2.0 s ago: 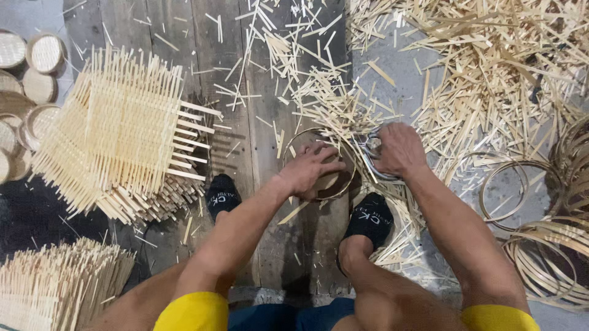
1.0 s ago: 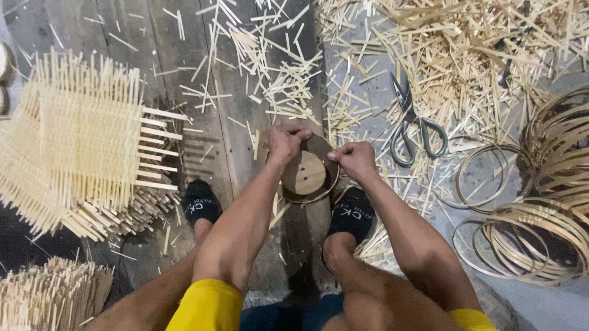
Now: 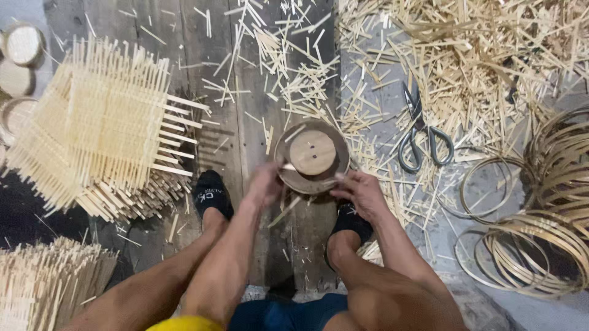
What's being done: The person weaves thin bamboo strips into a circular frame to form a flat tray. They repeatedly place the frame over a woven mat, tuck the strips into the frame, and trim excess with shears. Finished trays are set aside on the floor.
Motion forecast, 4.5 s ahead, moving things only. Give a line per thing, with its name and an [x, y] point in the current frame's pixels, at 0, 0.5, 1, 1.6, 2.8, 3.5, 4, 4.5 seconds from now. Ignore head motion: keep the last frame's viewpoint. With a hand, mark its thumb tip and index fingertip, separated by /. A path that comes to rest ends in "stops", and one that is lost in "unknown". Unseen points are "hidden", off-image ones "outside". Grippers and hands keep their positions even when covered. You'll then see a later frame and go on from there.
round wooden mold disc: [312, 154] [314, 153] [332, 160] [375, 166] [303, 147] hidden hidden hidden
round woven bamboo tray: [312, 156] [311, 153] [324, 148] [286, 177] outside hidden hidden hidden
square woven bamboo mat: [118, 115] [118, 115] [118, 115] [118, 115] [111, 110] [298, 144] stops
left hand: [283, 160]/[287, 162] [296, 174]/[298, 173] [326, 155]/[321, 140] [269, 193]/[270, 185] [182, 137]/[138, 111] [289, 223]/[310, 181] [297, 181]/[316, 144] [285, 192]/[309, 148]
right hand: [340, 176]/[338, 179] [338, 176]/[337, 179] [323, 174]/[339, 159] [388, 183]/[381, 163] [328, 164]/[325, 170] [340, 153]/[341, 148] [334, 155]/[335, 146] [408, 152]/[409, 148]

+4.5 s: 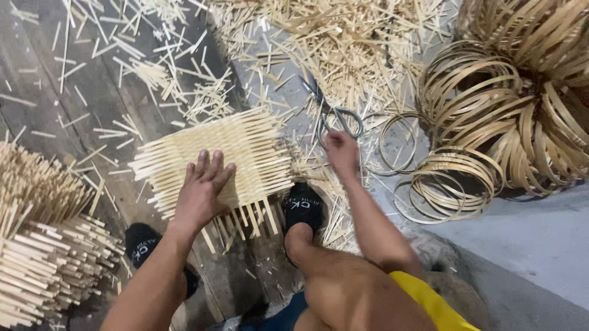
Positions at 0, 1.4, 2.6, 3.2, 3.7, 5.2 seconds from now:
square woven bamboo mat: [219, 164] [228, 159] stops
thin bamboo hoop: hidden [240, 177] [225, 163] [225, 164] [225, 168] [232, 165]
left hand: [226, 213]/[233, 163] [171, 154]/[190, 162] [190, 175]/[183, 170] [189, 171]/[182, 167] [196, 154]/[185, 145] [219, 141]/[215, 133]
right hand: [325, 135]/[325, 132] [271, 116]/[273, 140] [260, 152]/[261, 146] [259, 149]/[262, 143] [240, 172]/[248, 134] [226, 212]/[215, 188]

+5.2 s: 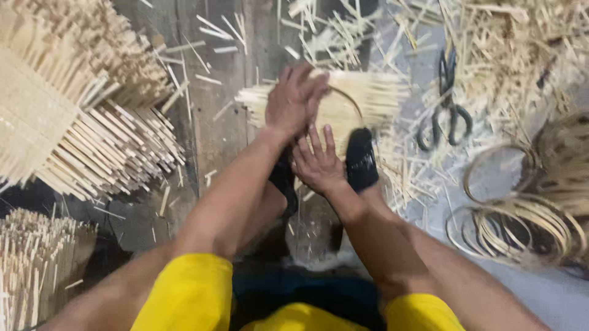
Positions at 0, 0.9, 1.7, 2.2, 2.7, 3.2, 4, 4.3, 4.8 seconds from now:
left hand: [327, 95]/[325, 82] [328, 90]/[319, 82] [327, 87]/[318, 81] [326, 86]/[320, 78] [324, 85]/[322, 77] [327, 83]/[322, 75] [327, 79]/[323, 81] [320, 80]/[315, 81] [322, 77]/[316, 76]
right hand: [292, 166]/[293, 139] [296, 170]/[300, 139] [308, 178]/[317, 153] [294, 168]/[304, 129] [299, 169]/[304, 143] [312, 170]/[308, 168] [296, 165]/[296, 133] [293, 156]/[294, 131] [324, 145]/[319, 139]

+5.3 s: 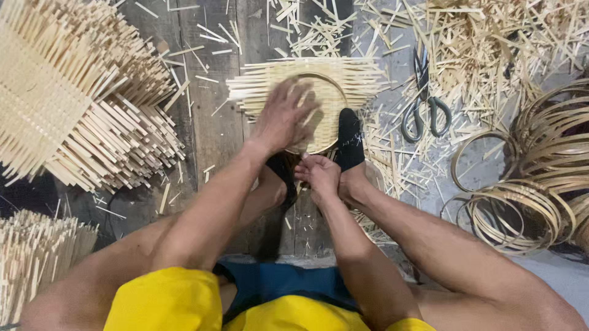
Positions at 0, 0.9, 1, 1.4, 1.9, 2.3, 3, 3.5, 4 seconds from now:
thin bamboo hoop: [309, 114] [290, 101] [298, 99] [339, 160] [352, 186] [359, 165] [326, 149] [325, 158] [308, 112]
left hand: [311, 121]/[317, 98] [297, 129]/[311, 109] [300, 130]/[304, 120] [337, 168]/[339, 150] [345, 194]/[342, 182] [362, 186]/[348, 133] [268, 97]/[280, 103] [279, 98]/[269, 121] [269, 105]/[265, 98]
right hand: [304, 153]/[304, 158] [320, 134]/[326, 125] [329, 130]/[333, 118] [359, 165]/[365, 151] [373, 181]/[379, 183] [402, 189]/[411, 186] [429, 113]/[395, 114] [379, 110]/[374, 133] [345, 101]/[350, 93]

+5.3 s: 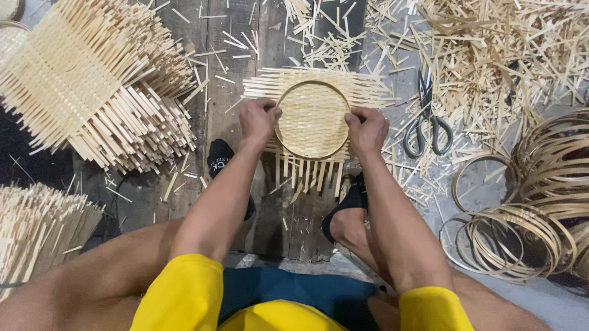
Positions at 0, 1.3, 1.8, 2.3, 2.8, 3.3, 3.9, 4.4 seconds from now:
square woven bamboo mat: [314, 113] [318, 113] [320, 114] [323, 110] [313, 122] [311, 122] [312, 120] [312, 126]
left hand: [278, 109]/[274, 102] [322, 88]/[323, 79] [320, 81]/[319, 84] [320, 77]/[316, 83] [319, 80]/[319, 85] [321, 77]/[312, 84] [323, 74]/[321, 77] [320, 78]/[311, 85]
right hand: [349, 115]/[354, 110] [298, 155]/[310, 108] [293, 164]/[295, 131] [290, 152]/[294, 133] [327, 87]/[328, 88] [333, 91]/[343, 101] [334, 93]/[332, 97] [332, 81]/[332, 100]

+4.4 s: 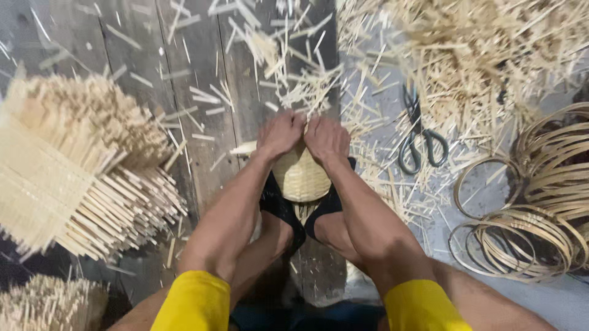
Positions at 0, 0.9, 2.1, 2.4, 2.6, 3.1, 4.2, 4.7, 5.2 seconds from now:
metal shears: [417, 127] [417, 127] [417, 127] [417, 127] [417, 127] [417, 127] [418, 177] [371, 180] [379, 164]
square woven bamboo mat: [303, 165] [303, 165] [306, 164] [304, 160] [305, 155] [324, 143] [316, 156] [325, 160] [326, 162]
thin bamboo hoop: [303, 165] [303, 165] [306, 162] [304, 158] [305, 155] [324, 143] [314, 160] [323, 163] [325, 165]
left hand: [302, 115]/[294, 120] [270, 138]/[268, 143] [265, 148]/[267, 154] [266, 143]/[264, 146] [302, 138]/[280, 104] [323, 164]/[321, 143] [332, 176]/[321, 138] [343, 170]/[322, 143] [339, 178]/[332, 144]
right hand: [315, 115]/[318, 130] [272, 127]/[291, 123] [268, 141]/[279, 143] [271, 133]/[276, 120] [381, 119]/[380, 104] [439, 204]/[436, 206] [402, 185]/[412, 188] [373, 180]/[378, 171] [377, 166]/[389, 169]

